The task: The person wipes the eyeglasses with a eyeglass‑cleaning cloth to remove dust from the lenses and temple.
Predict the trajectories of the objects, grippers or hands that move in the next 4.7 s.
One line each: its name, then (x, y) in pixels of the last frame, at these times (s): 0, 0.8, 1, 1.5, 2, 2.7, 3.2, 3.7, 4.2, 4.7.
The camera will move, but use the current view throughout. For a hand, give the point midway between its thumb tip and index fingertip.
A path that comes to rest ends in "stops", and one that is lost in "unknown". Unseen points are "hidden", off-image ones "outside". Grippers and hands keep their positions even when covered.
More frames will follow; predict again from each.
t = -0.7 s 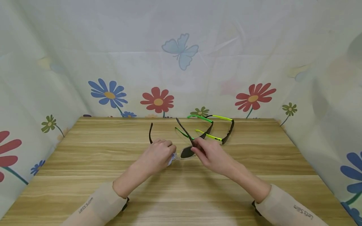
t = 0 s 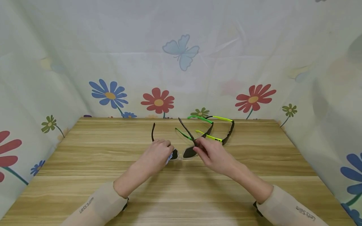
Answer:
clear-framed sunglasses with black temples: (180, 153) (179, 154) (179, 154) (182, 155) (189, 154) (196, 161) (201, 166) (203, 169) (197, 168) (196, 166)
light blue cleaning cloth: (169, 157) (173, 159) (173, 159) (170, 162) (175, 163) (176, 173) (179, 179) (183, 185) (185, 186) (185, 183)
left hand: (174, 151) (178, 152) (178, 152) (176, 154) (179, 156) (181, 165) (183, 171) (187, 178) stops
right hand: (196, 148) (196, 149) (196, 148) (198, 147) (202, 143) (210, 143) (211, 144) (208, 145) (203, 150) (200, 166)

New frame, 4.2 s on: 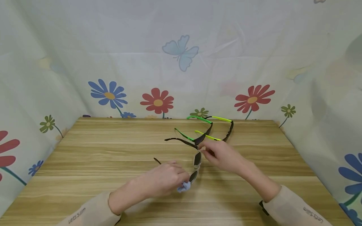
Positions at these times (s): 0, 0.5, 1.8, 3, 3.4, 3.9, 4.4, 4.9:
clear-framed sunglasses with black temples: (197, 168) (196, 166) (194, 165) (195, 163) (198, 162) (201, 162) (207, 162) (202, 163)
light blue cleaning cloth: (184, 186) (184, 183) (184, 187) (178, 183) (174, 181) (164, 177) (159, 166) (177, 176)
left hand: (186, 180) (188, 180) (185, 182) (179, 179) (176, 177) (169, 173) (162, 164) (180, 172)
right hand: (202, 150) (199, 166) (201, 165) (199, 163) (201, 162) (206, 162) (211, 163) (205, 163)

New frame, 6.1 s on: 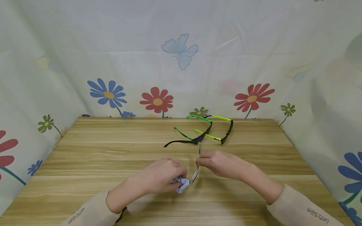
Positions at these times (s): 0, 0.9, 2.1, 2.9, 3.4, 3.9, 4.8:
clear-framed sunglasses with black temples: (199, 162) (201, 162) (204, 164) (195, 174) (190, 174) (188, 173) (197, 165)
light blue cleaning cloth: (182, 184) (168, 180) (163, 156) (177, 152) (181, 154) (181, 154) (167, 149)
left hand: (184, 180) (173, 177) (167, 155) (180, 149) (185, 151) (185, 150) (171, 147)
right hand: (202, 163) (205, 163) (208, 165) (199, 174) (195, 173) (194, 171) (203, 163)

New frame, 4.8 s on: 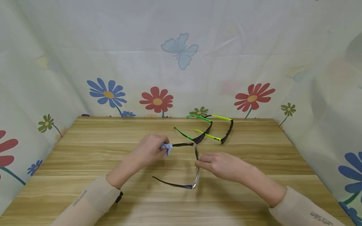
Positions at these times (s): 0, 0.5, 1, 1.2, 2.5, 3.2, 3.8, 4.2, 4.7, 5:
clear-framed sunglasses with black temples: (197, 164) (202, 163) (198, 167) (195, 170) (187, 173) (191, 170) (196, 163) (196, 161) (188, 158) (184, 152)
light blue cleaning cloth: (167, 149) (157, 148) (165, 147) (169, 149) (178, 154) (171, 153) (153, 152) (150, 150) stops
left hand: (171, 147) (162, 146) (170, 146) (174, 147) (181, 152) (175, 150) (158, 150) (155, 148) stops
right hand: (203, 163) (207, 162) (202, 165) (199, 169) (192, 171) (196, 168) (201, 163) (201, 161) (193, 157) (189, 152)

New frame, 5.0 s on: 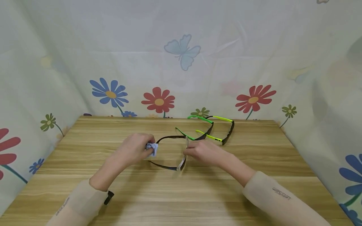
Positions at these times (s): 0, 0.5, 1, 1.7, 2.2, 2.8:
clear-framed sunglasses with black temples: (186, 153) (177, 146) (173, 139) stops
light blue cleaning cloth: (153, 149) (153, 148) (155, 149) (158, 163) (146, 168) (144, 174)
left hand: (158, 147) (159, 146) (161, 147) (162, 160) (152, 166) (149, 170)
right hand: (191, 152) (181, 147) (177, 141) (180, 137) (196, 138) (216, 141)

